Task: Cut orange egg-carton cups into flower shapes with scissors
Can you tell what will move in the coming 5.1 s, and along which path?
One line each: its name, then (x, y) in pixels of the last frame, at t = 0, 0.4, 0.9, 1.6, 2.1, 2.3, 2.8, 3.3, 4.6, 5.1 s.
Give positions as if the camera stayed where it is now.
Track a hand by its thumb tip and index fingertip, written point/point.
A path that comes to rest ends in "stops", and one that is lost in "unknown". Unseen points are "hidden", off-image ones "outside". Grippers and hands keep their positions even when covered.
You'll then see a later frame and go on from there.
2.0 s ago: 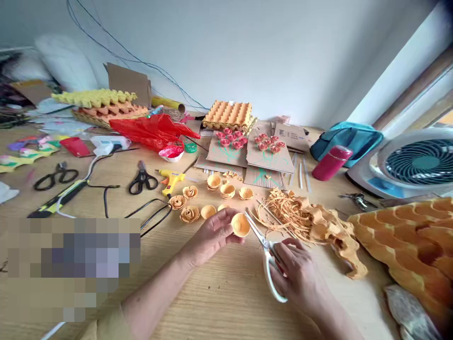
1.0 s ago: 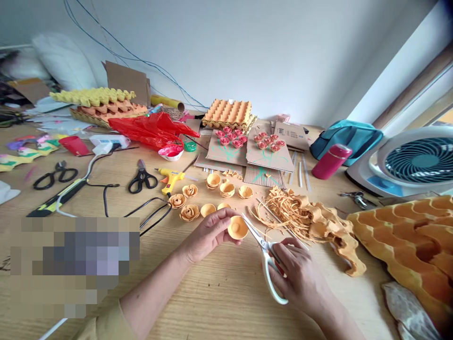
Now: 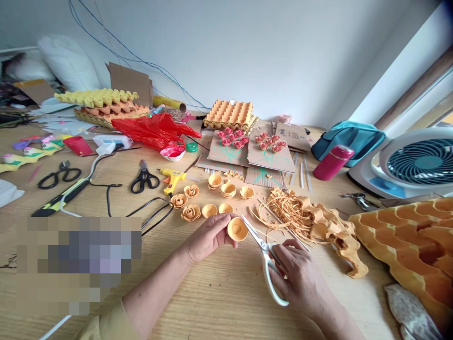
white-handled scissors: (267, 255) (267, 252) (285, 241) (287, 240) (273, 253) (275, 249) (272, 250) (273, 250) (274, 246) (267, 262)
left hand: (231, 218)/(243, 221) (238, 228)/(245, 223) (233, 221)/(244, 223) (232, 220)/(243, 213) (229, 216)/(241, 211) (232, 223)/(244, 213) (231, 219)/(240, 213) (234, 230)/(245, 220) (240, 233)/(244, 212) (232, 220)/(238, 209)
right hand: (267, 262)/(280, 275) (268, 262)/(278, 270) (277, 244)/(284, 257) (294, 247)/(275, 261) (285, 265)/(266, 281) (284, 261)/(267, 274) (266, 259)/(271, 273) (266, 258)/(274, 274) (271, 258)/(272, 272) (276, 273)/(262, 288)

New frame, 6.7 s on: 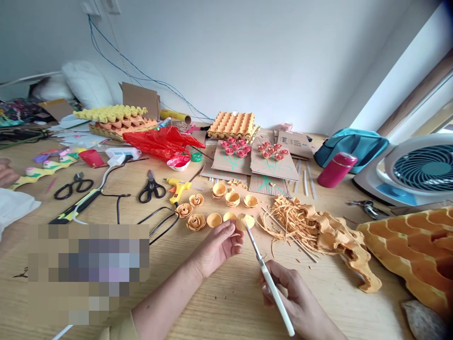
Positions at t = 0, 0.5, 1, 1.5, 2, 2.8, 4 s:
left hand: (236, 226)/(240, 228) (242, 234)/(241, 234) (243, 234)/(242, 235) (243, 233)/(243, 235) (243, 233)/(244, 234) (249, 235)/(242, 241) (234, 224)/(238, 228)

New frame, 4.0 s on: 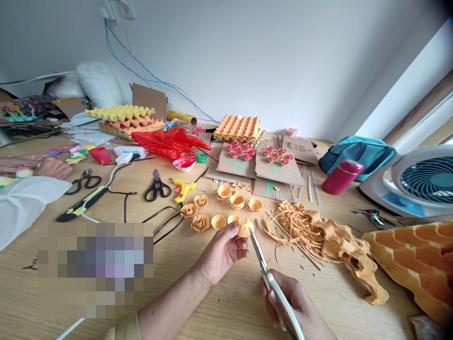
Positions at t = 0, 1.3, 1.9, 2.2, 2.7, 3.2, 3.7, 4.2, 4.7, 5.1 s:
left hand: (240, 227)/(244, 231) (251, 237)/(246, 238) (234, 230)/(239, 232) (235, 228)/(233, 231) (238, 229)/(242, 235) (236, 226)/(239, 231) (239, 229)/(242, 237) (251, 241)/(250, 242) (256, 246)/(250, 248) (255, 246)/(252, 246)
right hand: (266, 289)/(268, 307) (262, 289)/(264, 304) (263, 294)/(260, 304) (258, 287)/(269, 300) (264, 283)/(273, 289) (263, 283)/(275, 291) (266, 284)/(272, 291) (268, 282)/(270, 286) (268, 282)/(273, 287) (267, 282)/(272, 289)

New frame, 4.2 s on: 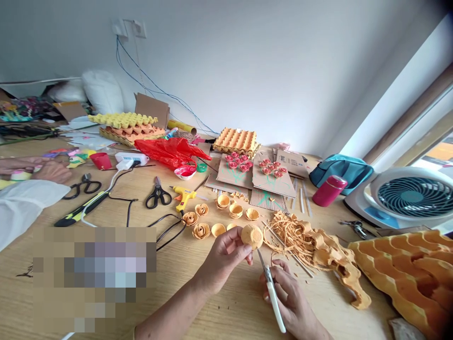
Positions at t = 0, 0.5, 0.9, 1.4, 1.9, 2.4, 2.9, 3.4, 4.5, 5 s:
orange egg-carton cup: (252, 236) (253, 237) (253, 237) (253, 237) (254, 237) (255, 237) (254, 238) (254, 237) (244, 230) (239, 231)
left hand: (252, 246)/(251, 248) (257, 251)/(252, 253) (257, 251)/(253, 252) (256, 250)/(255, 251) (256, 250)/(254, 252) (257, 250)/(254, 253) (258, 250)/(254, 252) (256, 250)/(252, 251) (243, 238)/(243, 238) (235, 233)/(235, 233)
right hand: (265, 288)/(267, 292) (266, 287)/(270, 293) (265, 288)/(270, 295) (264, 289)/(265, 292) (263, 289)/(265, 295) (262, 289)/(266, 295) (262, 288)/(265, 297) (264, 293)/(264, 303) (261, 292)/(271, 310) (263, 288)/(268, 302)

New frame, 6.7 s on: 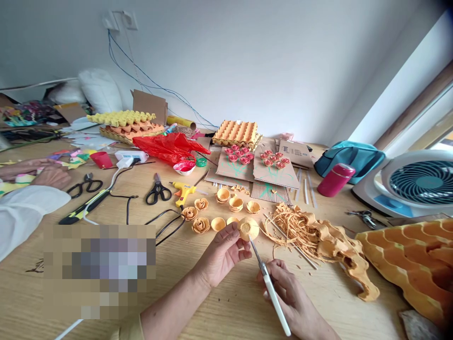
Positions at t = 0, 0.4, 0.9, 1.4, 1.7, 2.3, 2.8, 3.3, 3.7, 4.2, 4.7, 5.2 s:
white-handled scissors: (266, 276) (266, 274) (267, 274) (267, 276) (267, 276) (266, 275) (267, 276) (267, 275) (280, 254) (284, 249) (296, 247) (284, 257)
orange egg-carton cup: (248, 229) (250, 230) (248, 230) (248, 231) (248, 231) (248, 230) (247, 230) (237, 223) (252, 239) (261, 270) (267, 260) (253, 234)
left hand: (241, 232)/(242, 232) (242, 235)/(245, 236) (249, 240)/(248, 239) (248, 242)/(247, 240) (251, 242)/(249, 240) (249, 241)/(248, 239) (248, 239)/(247, 238) (239, 229)/(238, 226) (250, 243)/(248, 245) (263, 258)/(256, 270) (266, 267)/(263, 267) (252, 246)/(248, 244)
right hand: (261, 284)/(264, 293) (261, 284)/(265, 295) (261, 285)/(269, 295) (261, 285)/(266, 294) (260, 286)/(266, 294) (261, 283)/(266, 295) (264, 283)/(274, 299) (263, 281)/(273, 298) (273, 273)/(271, 268) (273, 274)/(270, 260) (279, 265)/(279, 253) (276, 270)/(272, 270)

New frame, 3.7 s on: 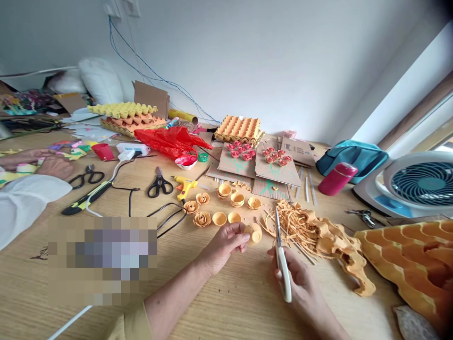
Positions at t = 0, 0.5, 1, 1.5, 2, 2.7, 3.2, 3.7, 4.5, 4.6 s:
white-handled scissors: (280, 249) (285, 244) (297, 243) (284, 252) (267, 264) stops
orange egg-carton cup: (253, 233) (261, 264) (268, 254) (254, 229) (245, 218) (252, 224) (252, 223) (252, 222) (252, 221) (249, 218)
left hand: (251, 237)/(249, 239) (264, 252)/(257, 263) (267, 261)/(263, 261) (253, 240)/(249, 238) (243, 226)/(244, 224) (250, 233)/(248, 233) (250, 231)/(248, 231) (251, 231)/(250, 231) (249, 231)/(250, 228) (246, 228)/(246, 225)
right hand: (273, 267)/(270, 262) (274, 267)/(270, 254) (280, 259)/(279, 248) (276, 264)/(272, 264) (261, 273)/(264, 282) (260, 275)/(262, 283) (259, 275)/(261, 283) (261, 273)/(261, 280) (263, 274)/(273, 291) (263, 274)/(272, 290)

